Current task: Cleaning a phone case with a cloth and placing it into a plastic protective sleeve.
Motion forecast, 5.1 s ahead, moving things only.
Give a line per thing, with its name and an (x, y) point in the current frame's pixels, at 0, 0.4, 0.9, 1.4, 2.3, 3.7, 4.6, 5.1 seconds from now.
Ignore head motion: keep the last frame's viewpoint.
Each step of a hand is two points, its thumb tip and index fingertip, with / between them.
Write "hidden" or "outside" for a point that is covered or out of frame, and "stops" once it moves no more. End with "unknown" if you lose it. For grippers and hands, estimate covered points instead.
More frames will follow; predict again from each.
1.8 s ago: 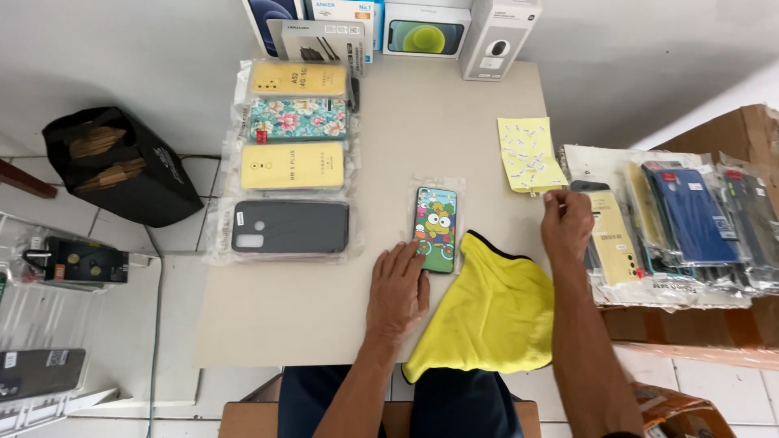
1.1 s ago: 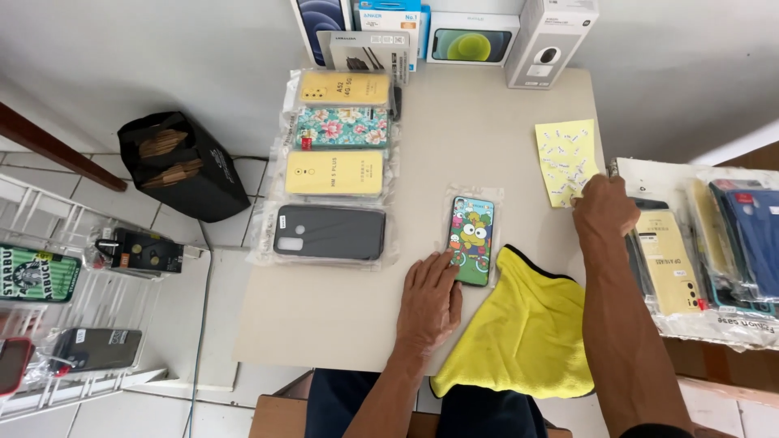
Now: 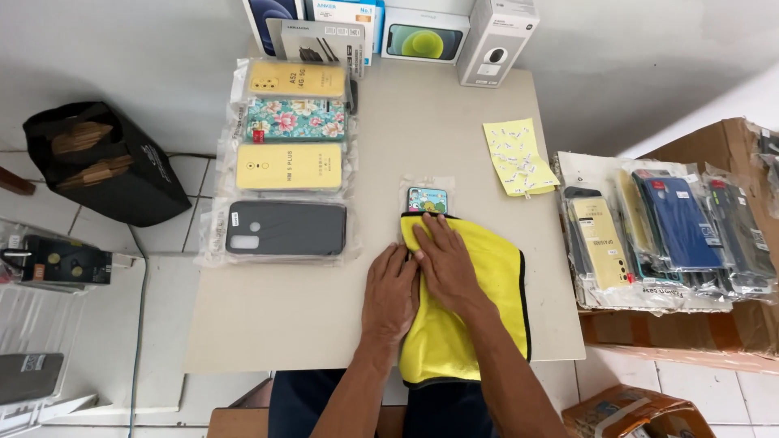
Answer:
yellow cloth with black trim: (466, 298) (464, 267) (465, 270) (465, 302) (467, 305) (468, 268) (493, 313) (492, 320)
left hand: (418, 272)/(419, 259) (417, 274)/(417, 259) (416, 274)/(415, 256) (412, 272)/(409, 246) (413, 270)/(408, 239) (411, 268)/(408, 242) (421, 269)/(409, 247) (417, 267)/(414, 247)
right hand: (418, 252)/(413, 227) (410, 211)/(413, 186) (418, 212)/(432, 186) (422, 248)/(427, 221) (414, 259)/(408, 238) (420, 197)/(429, 176) (445, 273)/(459, 250) (459, 241)/(478, 224)

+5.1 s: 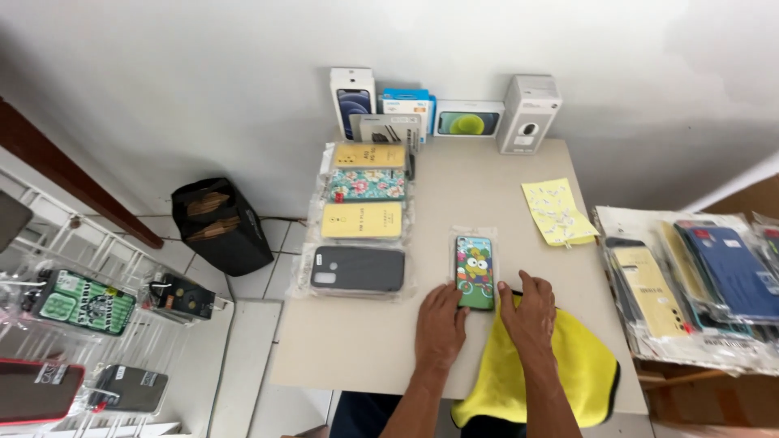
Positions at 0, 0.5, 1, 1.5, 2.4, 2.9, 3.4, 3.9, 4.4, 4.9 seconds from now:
green cartoon frog phone case in clear sleeve: (475, 273) (470, 271) (473, 268) (469, 260) (494, 249) (494, 243) (505, 213) (478, 217) (494, 234) (489, 236)
left hand: (463, 308)/(460, 290) (462, 308)/(461, 292) (461, 308)/(449, 277) (467, 307)/(444, 275) (469, 261)/(461, 245) (486, 269)/(492, 267) (451, 225)/(427, 210) (463, 222)/(460, 218) (486, 239)/(487, 239) (466, 222)/(471, 233)
right hand: (502, 285)/(520, 272) (465, 254)/(490, 246) (489, 237)/(505, 232) (497, 237)/(502, 228) (496, 225)/(497, 218) (502, 225)/(502, 220) (526, 224)/(534, 227) (528, 229)/(507, 229) (507, 237)/(486, 241) (489, 233)/(482, 244)

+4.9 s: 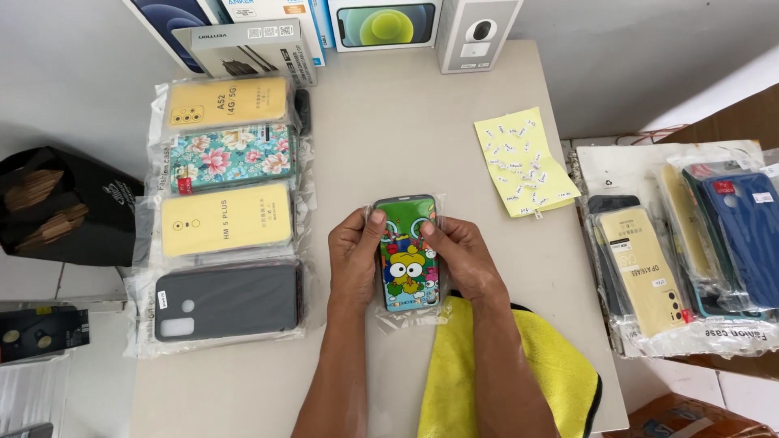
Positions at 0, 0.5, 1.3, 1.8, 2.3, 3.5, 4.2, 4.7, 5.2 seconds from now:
green cartoon frog phone case in clear sleeve: (408, 253) (411, 257) (439, 232) (398, 185) (437, 170) (410, 181) stops
left hand: (381, 209)/(391, 223) (376, 205)/(397, 223) (387, 207)/(414, 227) (371, 199)/(380, 201) (399, 216)/(398, 221) (383, 204)/(387, 222) stops
right hand: (417, 223)/(410, 234) (441, 203)/(420, 220) (487, 193)/(460, 209) (423, 209)/(412, 209) (456, 196)/(444, 195) (438, 204)/(427, 204) stops

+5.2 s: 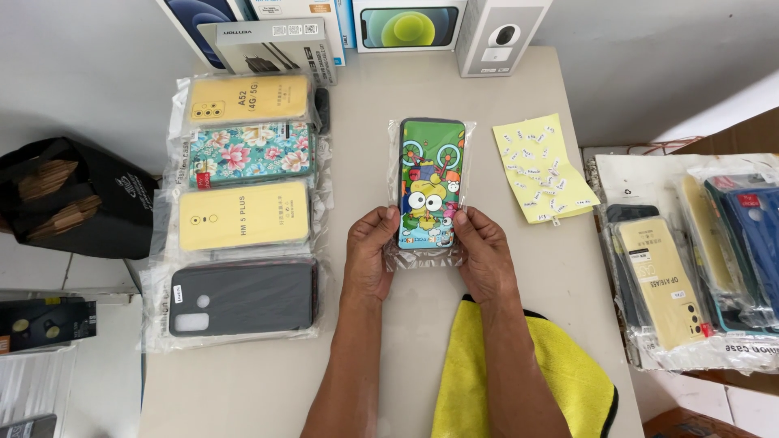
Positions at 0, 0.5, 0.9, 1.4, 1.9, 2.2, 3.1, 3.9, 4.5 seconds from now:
green cartoon frog phone case in clear sleeve: (431, 184) (430, 183) (430, 184) (439, 177) (425, 201) (434, 194) (431, 183) stops
left hand: (402, 204)/(403, 221) (401, 204)/(402, 221) (400, 205)/(401, 220) (403, 203)/(387, 190) (402, 200)/(421, 203) (416, 206)/(409, 196) (399, 198)/(398, 191) stops
right hand: (452, 209)/(442, 210) (452, 209)/(441, 211) (452, 210)/(441, 210) (456, 211)/(447, 206) (438, 240)/(415, 225) (441, 240)/(422, 225) (446, 210)/(437, 194) stops

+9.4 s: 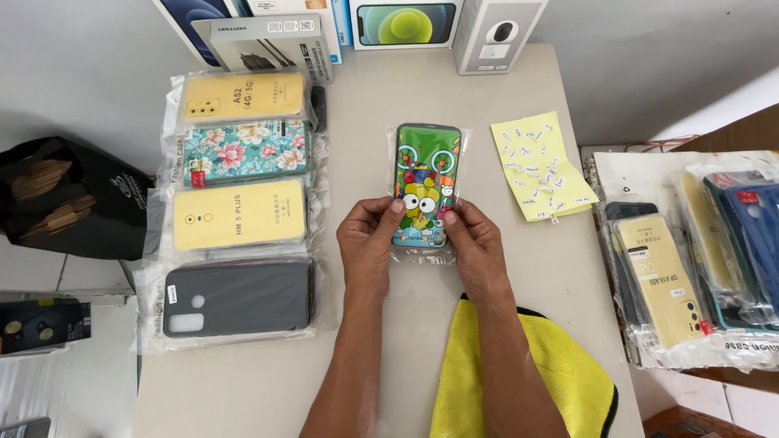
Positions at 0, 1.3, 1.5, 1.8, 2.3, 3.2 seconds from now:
green cartoon frog phone case in clear sleeve: (426, 185) (421, 228) (401, 324) (348, 392) (274, 387) (233, 215)
left hand: (408, 202)/(400, 204) (397, 268)/(388, 237) (360, 359)/(362, 321) (293, 427)/(302, 393) (179, 424)/(185, 387) (198, 232)/(168, 206)
right hand: (439, 211)/(431, 194) (437, 260)/(435, 244) (423, 344)/(425, 305) (405, 380)/(434, 308) (352, 362)/(356, 326) (285, 246)/(301, 215)

